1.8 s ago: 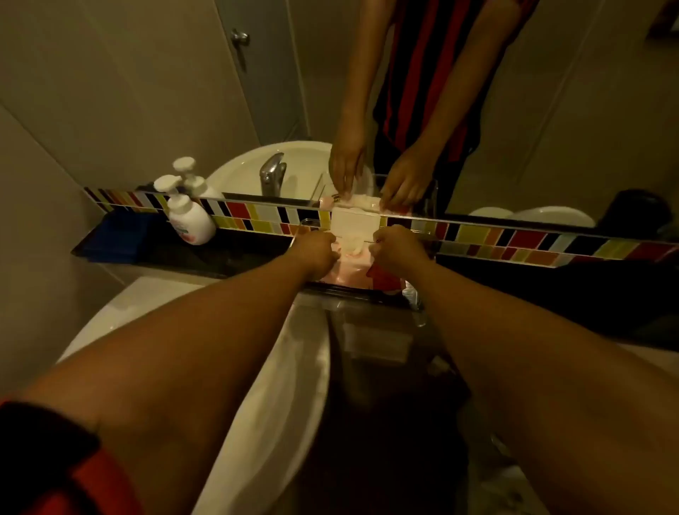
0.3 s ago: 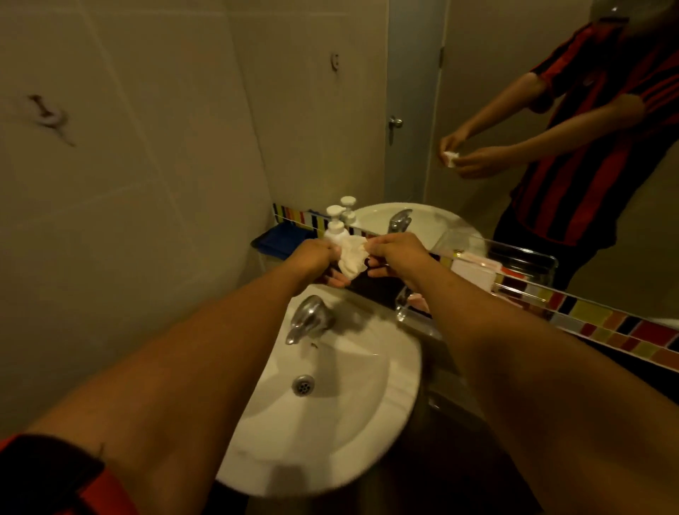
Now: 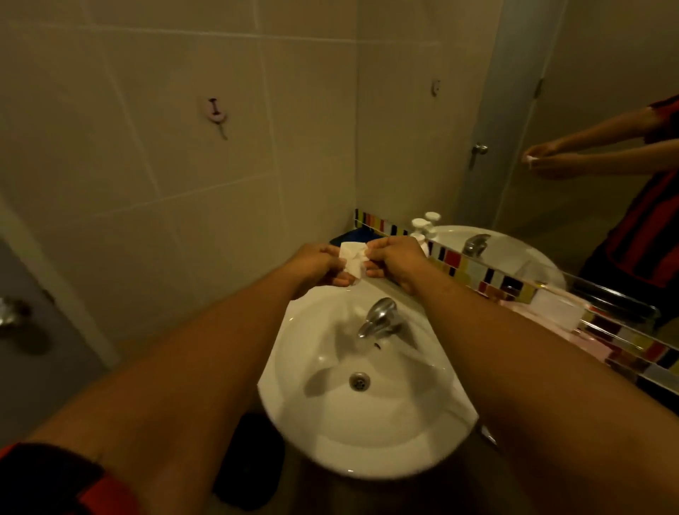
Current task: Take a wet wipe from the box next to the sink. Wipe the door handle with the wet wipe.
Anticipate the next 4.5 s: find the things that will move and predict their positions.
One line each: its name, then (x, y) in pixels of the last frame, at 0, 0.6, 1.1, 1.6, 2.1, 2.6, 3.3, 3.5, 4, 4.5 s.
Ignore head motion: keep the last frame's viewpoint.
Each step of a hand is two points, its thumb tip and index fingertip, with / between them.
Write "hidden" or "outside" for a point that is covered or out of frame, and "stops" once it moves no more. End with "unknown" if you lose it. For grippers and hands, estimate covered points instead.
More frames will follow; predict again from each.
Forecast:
white wet wipe: (353, 258) (166, 277) (98, 301) (22, 297) (37, 280) (36, 287) (0, 303) (6, 314) (15, 324) (3, 325)
left hand: (341, 268)/(346, 262) (144, 279)/(152, 277) (83, 318)/(95, 315) outside/(5, 295) outside/(3, 278) outside outside outside outside outside
right hand: (368, 256)/(365, 251) (185, 272)/(183, 267) (118, 282)/(116, 270) (58, 293)/(64, 288) (56, 247)/(67, 255) (54, 257)/(64, 266) (24, 273)/(48, 291) (32, 281)/(44, 297) (38, 299)/(55, 290) (7, 314)/(19, 302)

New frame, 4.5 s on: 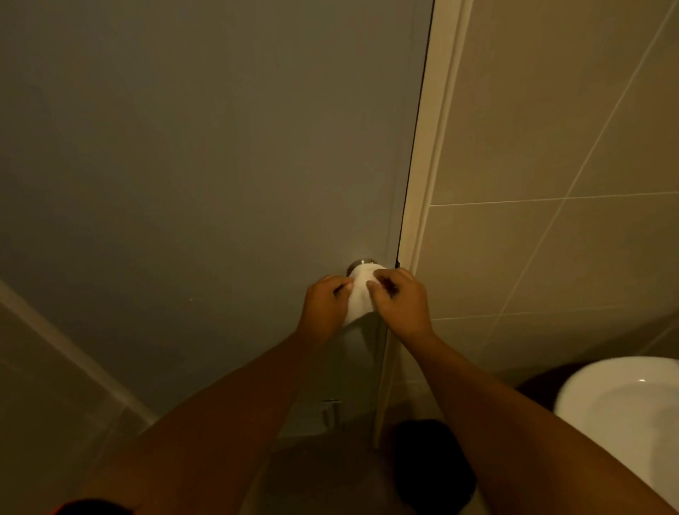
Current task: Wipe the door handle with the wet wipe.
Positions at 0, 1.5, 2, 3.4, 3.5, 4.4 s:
left hand: (350, 284)/(350, 284) (329, 244)/(350, 208) (326, 241)/(349, 209) (324, 238)/(350, 208) (325, 237)/(349, 207) (375, 268)/(368, 255)
right hand: (372, 283)/(378, 271) (354, 281)/(380, 268) (348, 278)/(364, 268) (348, 277)/(362, 269) (344, 290)/(353, 274) (413, 279)/(405, 250)

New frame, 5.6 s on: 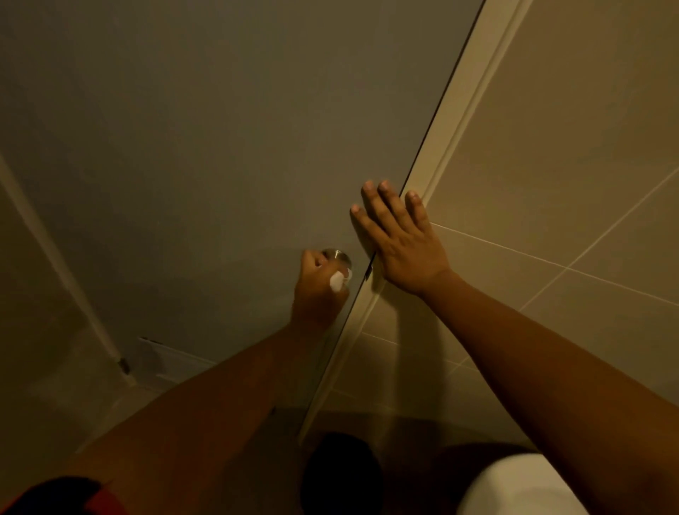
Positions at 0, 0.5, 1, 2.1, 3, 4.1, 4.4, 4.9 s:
left hand: (342, 276)/(342, 271) (345, 284)/(339, 268) (347, 285)/(349, 274) (323, 289)/(330, 266) (325, 289)/(333, 265) (318, 295)/(318, 273) (318, 294)/(315, 270) (317, 286)/(318, 270)
right hand: (384, 241)/(359, 199) (384, 240)/(359, 199) (388, 246)/(360, 203) (323, 287)/(335, 273) (326, 289)/(335, 277) (323, 286)/(330, 263) (323, 285)/(336, 262) (335, 297)/(335, 305)

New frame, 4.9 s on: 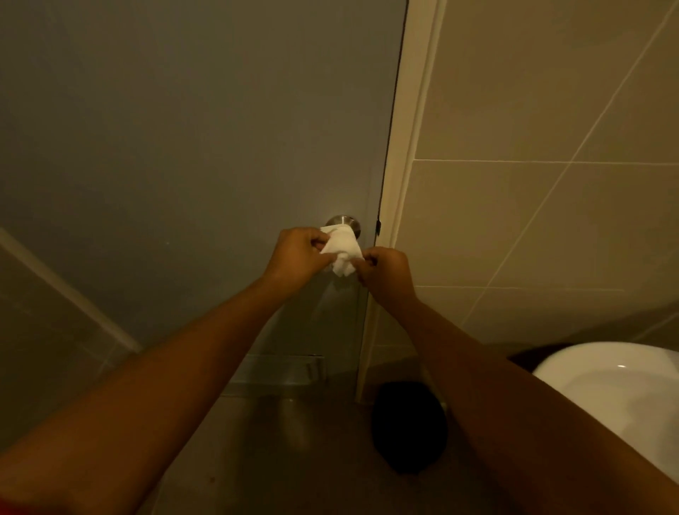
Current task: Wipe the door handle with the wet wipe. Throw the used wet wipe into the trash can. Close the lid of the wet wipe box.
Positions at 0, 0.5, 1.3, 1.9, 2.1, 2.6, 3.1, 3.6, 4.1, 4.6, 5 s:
white wet wipe: (342, 247) (385, 298) (411, 411) (403, 427) (403, 427) (403, 427) (403, 427) (403, 427) hidden hidden hidden
left hand: (334, 254)/(330, 240) (363, 300)/(361, 303) (414, 386)/(412, 385) (405, 390)/(404, 389) (405, 386)/(404, 388) (416, 366)/(414, 373) (458, 320)/(459, 312) outside unknown
right hand: (353, 259)/(355, 267) (387, 307)/(388, 314) (437, 406)/(439, 405) (430, 409)/(436, 409) (432, 405)/(438, 404) (446, 383)/(450, 385) (523, 368)/(541, 358) outside unknown

